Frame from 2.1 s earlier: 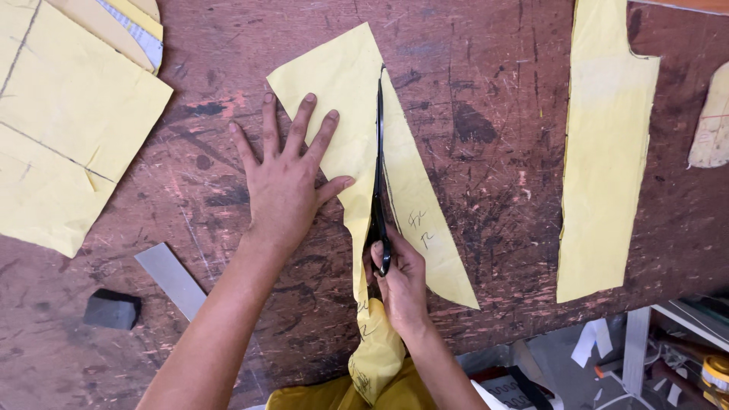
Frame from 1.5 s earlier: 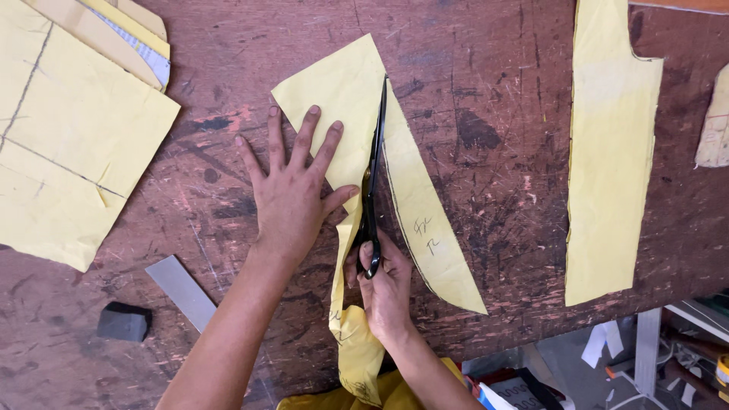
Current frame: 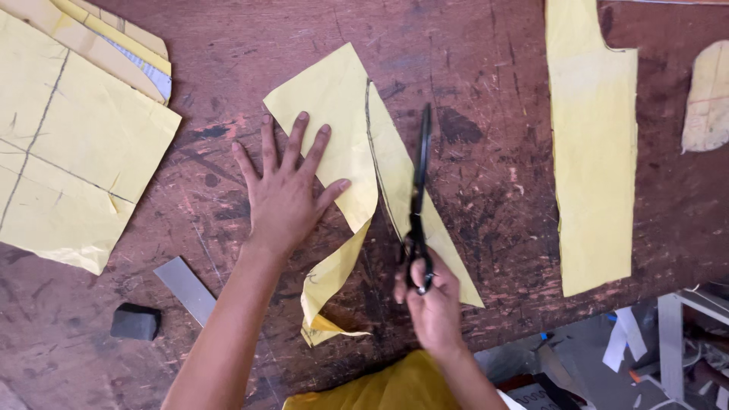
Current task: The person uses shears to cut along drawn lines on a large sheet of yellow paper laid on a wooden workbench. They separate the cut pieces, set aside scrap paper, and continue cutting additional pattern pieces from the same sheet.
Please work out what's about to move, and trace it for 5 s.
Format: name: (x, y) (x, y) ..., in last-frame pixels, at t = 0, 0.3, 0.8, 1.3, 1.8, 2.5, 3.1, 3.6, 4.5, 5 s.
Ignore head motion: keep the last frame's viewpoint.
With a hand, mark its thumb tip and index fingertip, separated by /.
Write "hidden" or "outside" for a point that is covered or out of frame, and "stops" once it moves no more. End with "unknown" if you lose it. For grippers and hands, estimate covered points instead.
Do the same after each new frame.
black tailor's shears: (417, 207) (513, 242) (535, 203) (524, 192) stops
yellow paper piece with concave cutout: (347, 173) (333, 177) (367, 199) (381, 196) (378, 189) (383, 197) (377, 183) (390, 209) (395, 223) (388, 218)
left hand: (350, 182)/(328, 125) (336, 174)/(307, 102) (394, 293)/(385, 261) (396, 234)/(388, 200) (407, 238)/(389, 190) (402, 233)/(391, 186) (403, 233)/(387, 181) (406, 232)/(392, 181) (403, 215)/(377, 160) (411, 243)/(380, 189)
right hand: (419, 262)/(404, 252) (497, 281)/(506, 265) (522, 261)/(547, 239) (408, 334)/(402, 294) (467, 324)/(473, 289) (392, 337)/(386, 300) (388, 312)/(381, 288) (478, 314)/(464, 303) (455, 306)/(464, 280) (435, 263)/(462, 223)

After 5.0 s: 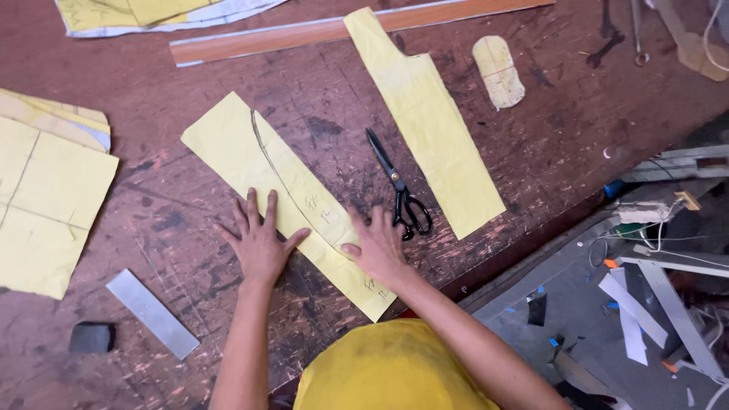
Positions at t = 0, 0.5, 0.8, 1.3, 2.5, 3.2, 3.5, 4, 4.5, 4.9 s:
black tailor's shears: (398, 182) (398, 182) (398, 182) (398, 182) (398, 182) (388, 88) (394, 85) (416, 31) stops
yellow paper piece with concave cutout: (285, 211) (289, 210) (321, 204) (337, 164) outside outside stops
curved blade-shaped yellow paper piece: (305, 194) (313, 177) (328, 158) (322, 121) outside outside stops
long yellow pattern piece with notched end: (428, 128) (428, 128) (428, 128) (428, 128) (428, 128) (428, 128) (428, 128) (431, 67) (434, 27) outside
left hand: (311, 229)/(272, 190) (311, 211)/(271, 196) (312, 164)/(269, 181) (329, 160)/(307, 162) outside (397, 82)/(380, 64) (395, 82)/(382, 68) (431, 43)/(402, 48) outside outside
right hand: (347, 248)/(355, 207) (355, 217)/(362, 196) (348, 208)/(342, 181) (363, 152)/(360, 129) outside (474, 56)/(483, 26) (479, 79)/(486, 43) (477, 84)/(484, 48) (475, 20)/(468, 16) outside

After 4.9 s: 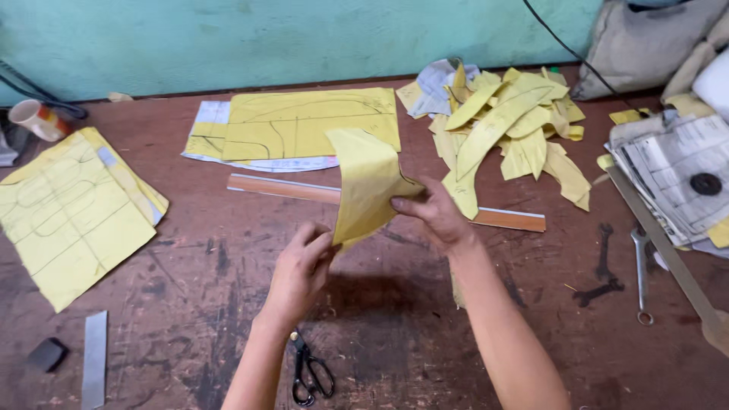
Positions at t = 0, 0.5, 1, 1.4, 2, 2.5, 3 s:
long yellow pattern piece with notched end: (367, 188) (354, 249) (365, 249) (365, 249) (400, 260) (432, 220) (381, 275)
left hand: (333, 248)/(341, 233) (339, 281)/(349, 268) (327, 278)/(344, 260) (348, 257)/(364, 241) (400, 268)/(419, 242) (409, 260)/(409, 252) (393, 309)/(393, 307)
right hand: (393, 205)/(386, 187) (414, 291)/(405, 281) (423, 301)/(433, 287) (404, 294)/(418, 275) (445, 273)/(441, 263) (427, 155)/(421, 135) (413, 298)/(407, 277)

